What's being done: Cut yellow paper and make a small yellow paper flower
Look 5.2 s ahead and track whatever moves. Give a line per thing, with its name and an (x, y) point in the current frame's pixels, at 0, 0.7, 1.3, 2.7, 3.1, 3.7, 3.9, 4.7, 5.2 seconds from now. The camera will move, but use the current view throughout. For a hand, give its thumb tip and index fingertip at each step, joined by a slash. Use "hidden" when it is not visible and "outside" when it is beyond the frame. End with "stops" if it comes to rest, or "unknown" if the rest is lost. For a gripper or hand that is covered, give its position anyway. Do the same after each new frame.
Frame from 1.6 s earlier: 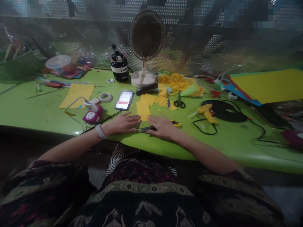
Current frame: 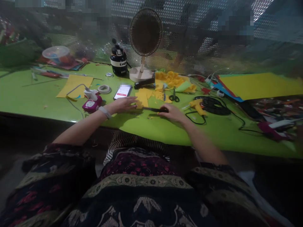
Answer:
black and yellow utility knife: (157, 110) (161, 105) (161, 109) (152, 110) (149, 114) stops
right hand: (157, 113)/(159, 111) (161, 108)/(163, 106) (159, 112)/(160, 109) (152, 113)/(153, 111) (151, 108)/(153, 108) (145, 110)/(146, 108) (147, 115)/(146, 116) (150, 91)/(153, 89) (144, 99)/(147, 94)

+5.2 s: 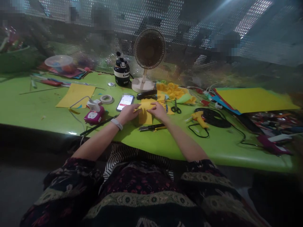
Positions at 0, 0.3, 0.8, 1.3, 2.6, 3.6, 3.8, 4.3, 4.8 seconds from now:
small yellow paper piece: (145, 113) (143, 111) (143, 108) (148, 106) (147, 109) (145, 113) stops
left hand: (141, 111)/(141, 106) (142, 102)/(140, 101) (142, 105)/(142, 104) (146, 108)/(146, 106) (147, 110)/(147, 110) (146, 108)/(144, 109) (145, 107)/(143, 108) (147, 108)/(143, 110) (149, 118)/(148, 112)
right hand: (147, 110)/(150, 105) (146, 105)/(150, 102) (150, 113)/(142, 108) (148, 108)/(154, 115) (149, 108)/(154, 115) (147, 111)/(151, 113) (145, 113)/(148, 113) (145, 118)/(149, 119) (145, 117)/(149, 118)

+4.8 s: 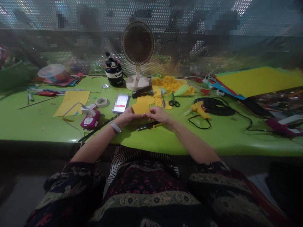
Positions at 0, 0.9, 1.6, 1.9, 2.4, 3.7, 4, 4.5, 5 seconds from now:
black and yellow utility knife: (150, 125) (150, 125) (150, 125) (150, 125) (150, 125) (161, 109) (161, 113) (160, 113) (161, 116)
small yellow paper piece: (141, 110) (144, 108) (143, 107) (142, 107) (140, 109) (139, 109) (141, 111) (144, 113) (146, 115)
left hand: (145, 116)/(144, 110) (138, 114)/(136, 107) (141, 115)/(139, 105) (140, 114)/(138, 106) (137, 107)/(135, 105) (136, 108)/(136, 104) (139, 109)/(138, 106) (141, 117)/(145, 113) (145, 124)/(148, 112)
right hand: (141, 116)/(146, 117) (145, 112)/(148, 113) (144, 116)/(147, 115) (147, 114)/(149, 114) (150, 116)/(148, 113) (161, 114)/(159, 110) (160, 116)/(157, 113) (160, 116)/(158, 114) (160, 118)/(159, 117)

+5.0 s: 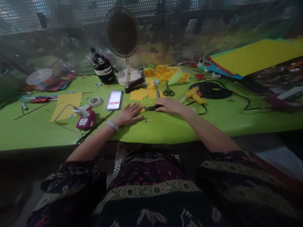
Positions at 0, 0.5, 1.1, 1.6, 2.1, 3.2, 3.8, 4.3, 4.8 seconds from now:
black and yellow utility knife: (156, 107) (155, 109) (155, 110) (152, 110) (148, 112) (171, 88) (174, 93) stops
small yellow paper piece: (141, 109) (141, 109) (139, 109) (138, 108) (138, 108) (138, 109) (138, 102) stops
left hand: (141, 117)/(143, 106) (142, 118)/(142, 106) (136, 107)/(135, 108) (136, 108)/(136, 108) (137, 108)/(136, 108) (138, 112)/(135, 106) (138, 108)/(136, 98) (138, 107)/(137, 101) (139, 106)/(137, 101)
right hand: (156, 110)/(155, 109) (155, 112)/(152, 110) (155, 112)/(152, 111) (152, 113)/(150, 112) (147, 114)/(146, 113) (168, 89)/(169, 89) (141, 100)/(142, 103) (138, 106)/(144, 109) (140, 102)/(144, 103)

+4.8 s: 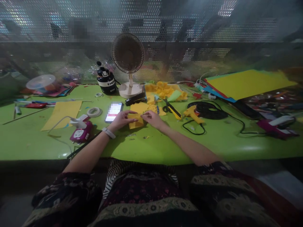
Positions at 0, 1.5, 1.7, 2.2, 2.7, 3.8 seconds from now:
small yellow paper piece: (135, 117) (139, 112) (139, 111) (138, 111) (138, 112) (140, 114)
left hand: (138, 121)/(136, 114) (136, 113)/(135, 114) (136, 113)/(138, 113) (140, 118)/(141, 115) stops
right hand: (139, 116)/(144, 117) (142, 117)/(140, 115) (142, 113)/(143, 115) (141, 113)/(146, 115) (142, 114)/(145, 116) (141, 117)/(142, 108)

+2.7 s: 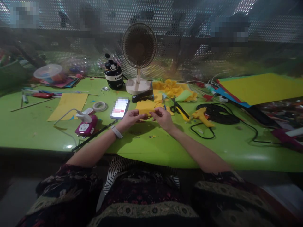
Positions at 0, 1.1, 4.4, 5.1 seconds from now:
small yellow paper piece: (145, 110) (147, 112) (140, 115) (145, 114)
left hand: (146, 115)/(147, 114) (147, 116)/(145, 111) (143, 111)/(142, 113) (145, 116)/(141, 116)
right hand: (150, 112)/(153, 115) (148, 115)/(149, 106) unknown

